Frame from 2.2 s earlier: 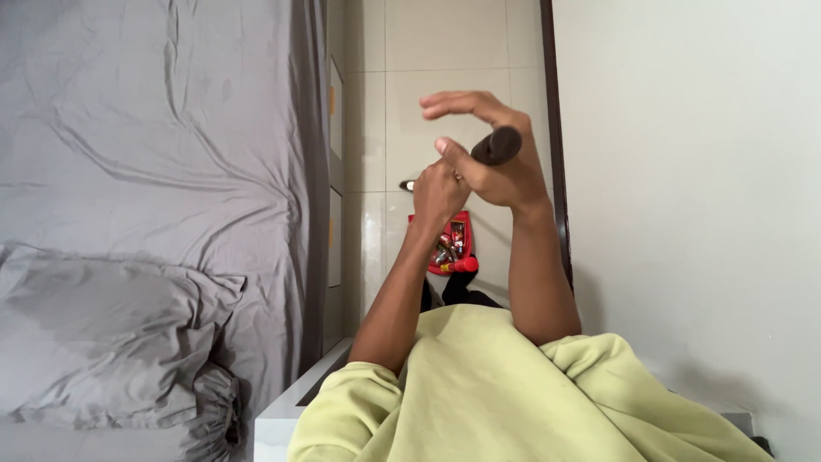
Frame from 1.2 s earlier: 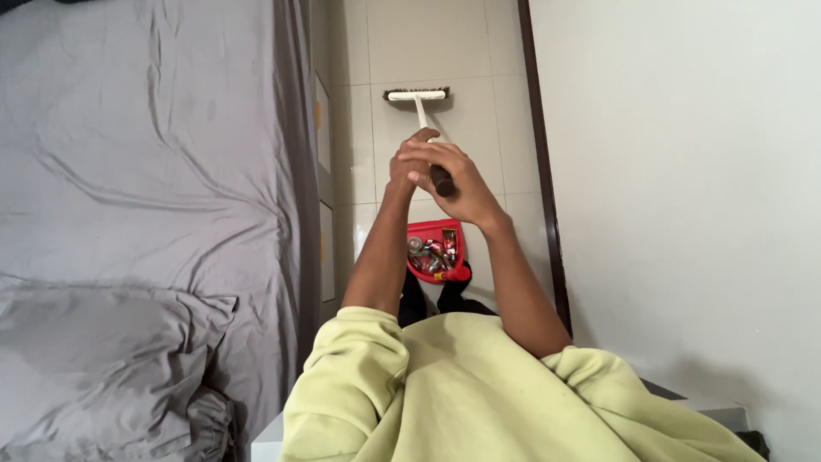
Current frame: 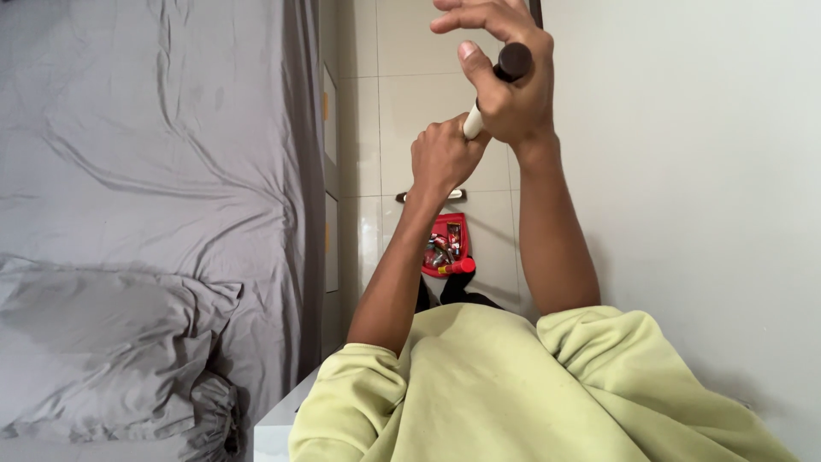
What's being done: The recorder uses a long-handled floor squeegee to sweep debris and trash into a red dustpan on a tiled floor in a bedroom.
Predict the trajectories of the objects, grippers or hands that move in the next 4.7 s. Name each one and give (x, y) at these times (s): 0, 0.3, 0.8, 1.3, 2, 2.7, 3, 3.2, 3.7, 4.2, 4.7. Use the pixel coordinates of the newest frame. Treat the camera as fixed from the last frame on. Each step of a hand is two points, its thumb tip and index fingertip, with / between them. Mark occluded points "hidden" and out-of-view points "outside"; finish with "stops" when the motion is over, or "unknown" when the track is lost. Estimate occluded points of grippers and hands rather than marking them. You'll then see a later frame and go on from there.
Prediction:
long-handled white and brown broom: (472, 127) (465, 131) (463, 149) (445, 107) (454, 123) (461, 110) (460, 109) (460, 112) (454, 123) (434, 107) (447, 123)
left hand: (490, 127)/(475, 132) (479, 132)/(473, 134) (479, 142)/(468, 144) (460, 132)/(448, 129) (472, 112)/(472, 118) (478, 102)/(463, 93) (477, 103)/(461, 101) (476, 112)/(462, 105) (472, 126)/(455, 97) (453, 148)/(445, 131) (476, 137)/(467, 127)
right hand: (466, 54)/(444, 27) (451, 60)/(436, 48) (466, 129)/(440, 124) (434, 137)/(428, 121) (443, 93)/(434, 85) (469, 53)/(436, 24) (465, 40)/(430, 17) (458, 45)/(425, 30) (456, 106)/(421, 95) (431, 149)/(416, 137) (461, 132)/(430, 120)

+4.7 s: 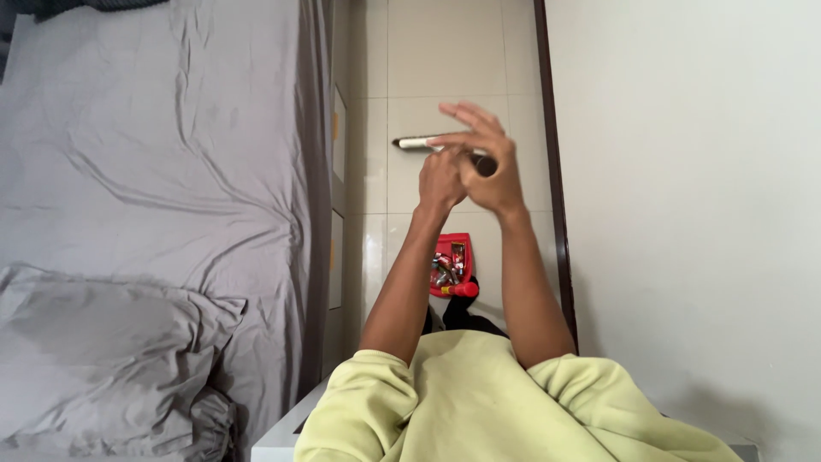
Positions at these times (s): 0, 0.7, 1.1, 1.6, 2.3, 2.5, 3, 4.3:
long-handled white and brown broom: (452, 150) (462, 160) (461, 188) (456, 136) (470, 170) (464, 175) (463, 187) (450, 157)
left hand: (480, 163)/(472, 153) (488, 160)/(475, 162) (488, 182)/(479, 184) (470, 154)/(467, 150) (493, 167)/(481, 170) (490, 172)/(476, 176) (478, 180)/(472, 179) (468, 190)/(459, 163)
right hand: (464, 161)/(434, 149) (462, 111)/(426, 105) (464, 164)/(438, 156) (449, 182)/(424, 176) (473, 177)/(462, 145) (470, 178)/(453, 149) (446, 162)/(433, 156) (445, 176)/(440, 165)

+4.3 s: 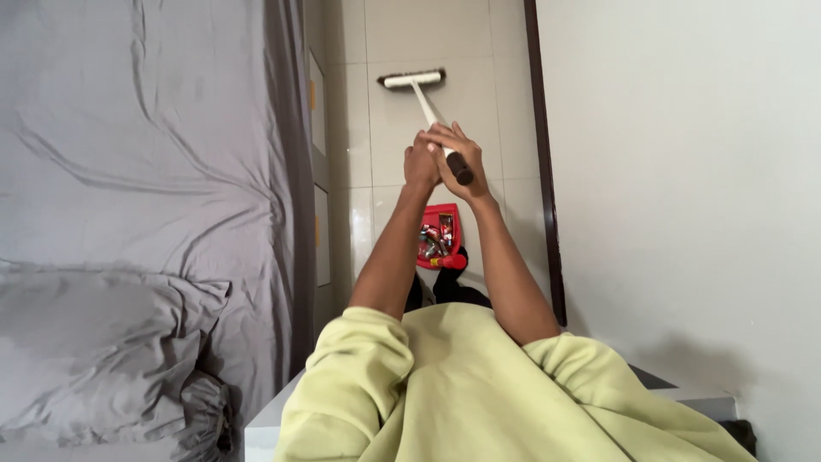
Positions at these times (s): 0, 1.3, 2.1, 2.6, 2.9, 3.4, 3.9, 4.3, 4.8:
long-handled white and brown broom: (432, 121) (448, 149) (416, 172) (426, 176) (439, 175) (455, 185) (447, 175) (460, 181) (454, 171)
left hand: (453, 156)/(442, 127) (467, 141)/(460, 147) (418, 155)/(415, 161) (437, 174)/(437, 164) (456, 169)/(458, 163) (477, 187)/(464, 195) (469, 169)/(463, 172) (481, 183)/(472, 189) (469, 163)/(466, 166)
right hand: (427, 141)/(421, 130) (452, 120)/(420, 99) (428, 170)/(406, 158) (439, 182)/(416, 190) (447, 172)/(421, 171) (464, 156)/(435, 155) (454, 155)/(424, 151) (472, 146)/(436, 134) (463, 157)/(433, 135)

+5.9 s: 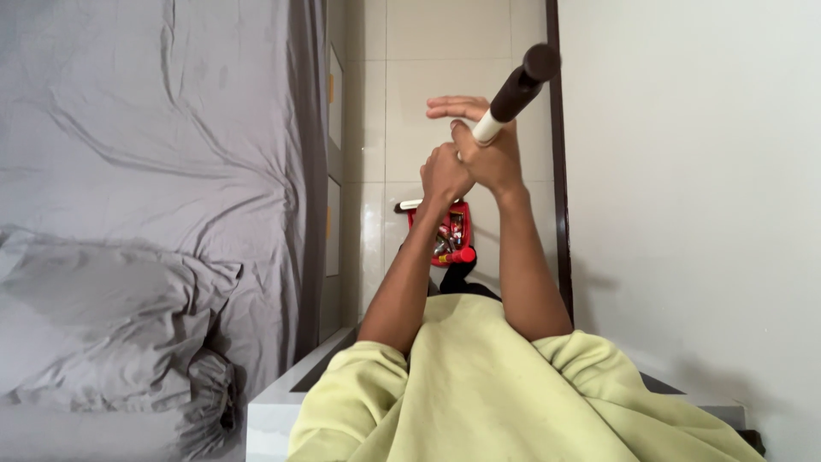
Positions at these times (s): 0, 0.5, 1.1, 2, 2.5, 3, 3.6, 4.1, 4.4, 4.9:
long-handled white and brown broom: (467, 149) (469, 146) (463, 159) (458, 159) (469, 166) (479, 153) (476, 144) (478, 166) (471, 166) (454, 156)
left hand: (480, 155)/(468, 163) (487, 148)/(476, 151) (481, 159)/(468, 164) (478, 156)/(464, 166) (486, 166)/(477, 168) (494, 158)/(485, 166) (493, 153)/(484, 149) (495, 170)/(483, 179) (490, 165)/(478, 173) (472, 158)/(463, 155)
right hand: (459, 128)/(433, 120) (470, 125)/(444, 100) (462, 140)/(437, 132) (455, 135)/(431, 128) (471, 142)/(445, 136) (479, 118)/(459, 105) (479, 125)/(459, 113) (483, 131)/(456, 118) (463, 130)/(446, 126) (450, 153)/(432, 144)

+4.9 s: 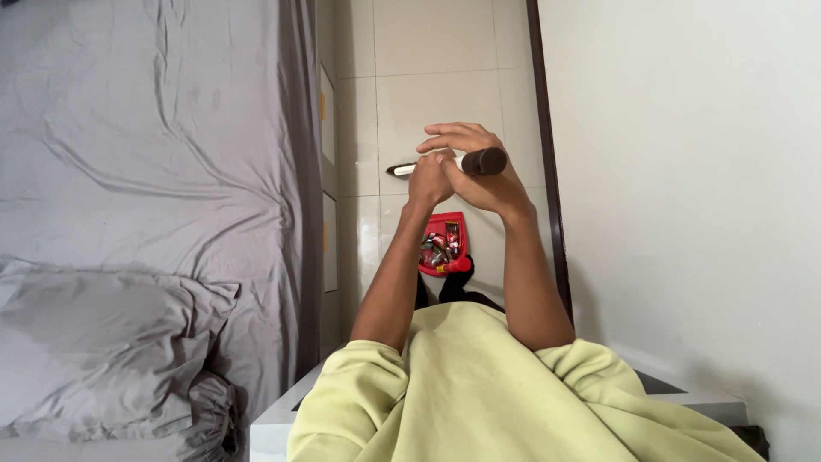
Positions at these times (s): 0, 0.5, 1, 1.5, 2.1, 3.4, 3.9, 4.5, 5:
long-handled white and brown broom: (446, 164) (455, 164) (457, 170) (445, 141) (447, 147) (454, 162) (455, 161) (447, 141) (452, 144)
left hand: (464, 165)/(456, 162) (469, 168)/(458, 173) (475, 173)/(465, 178) (452, 144)/(447, 133) (468, 150)/(455, 139) (474, 156)/(462, 167) (474, 157)/(463, 160) (469, 144)/(455, 142) (472, 150)/(463, 140)
right hand: (441, 161)/(424, 154) (458, 151)/(426, 140) (462, 143)/(433, 133) (443, 154)/(427, 132) (447, 167)/(421, 157) (447, 136)/(423, 133) (442, 152)/(431, 141) (445, 150)/(432, 140) (460, 153)/(435, 137)

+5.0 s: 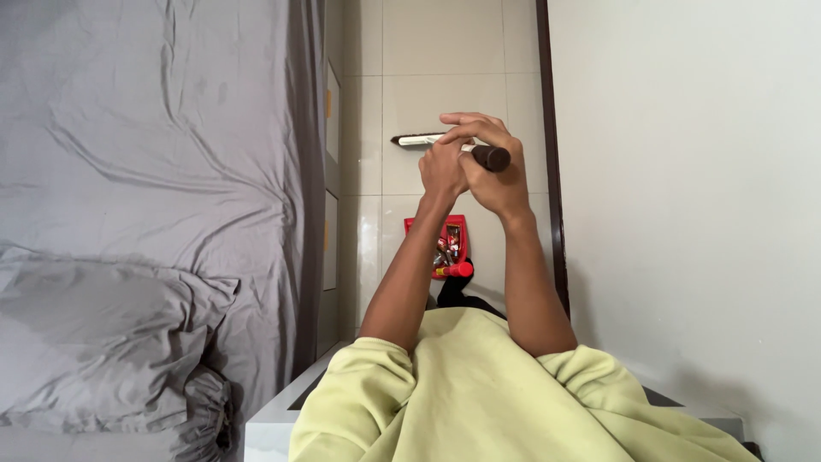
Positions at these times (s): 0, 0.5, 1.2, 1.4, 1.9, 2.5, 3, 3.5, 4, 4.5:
long-handled white and brown broom: (460, 148) (462, 162) (456, 132) (451, 132) (447, 140) (467, 164) (468, 149) (450, 135) (457, 159) (466, 162)
left hand: (480, 154)/(471, 144) (479, 161)/(467, 163) (477, 136)/(462, 139) (472, 142)/(458, 137) (468, 151)/(454, 149) (484, 158)/(473, 166) (490, 145)/(473, 151) (470, 148)/(460, 142) (479, 160)/(469, 159) (492, 156)/(475, 164)
right hand: (470, 157)/(445, 140) (468, 148)/(447, 133) (456, 136)/(440, 128) (446, 143)/(433, 137) (448, 153)/(430, 149) (473, 144)/(451, 131) (473, 145)/(455, 145) (452, 148)/(440, 136) (463, 146)/(439, 137) (467, 148)/(444, 141)

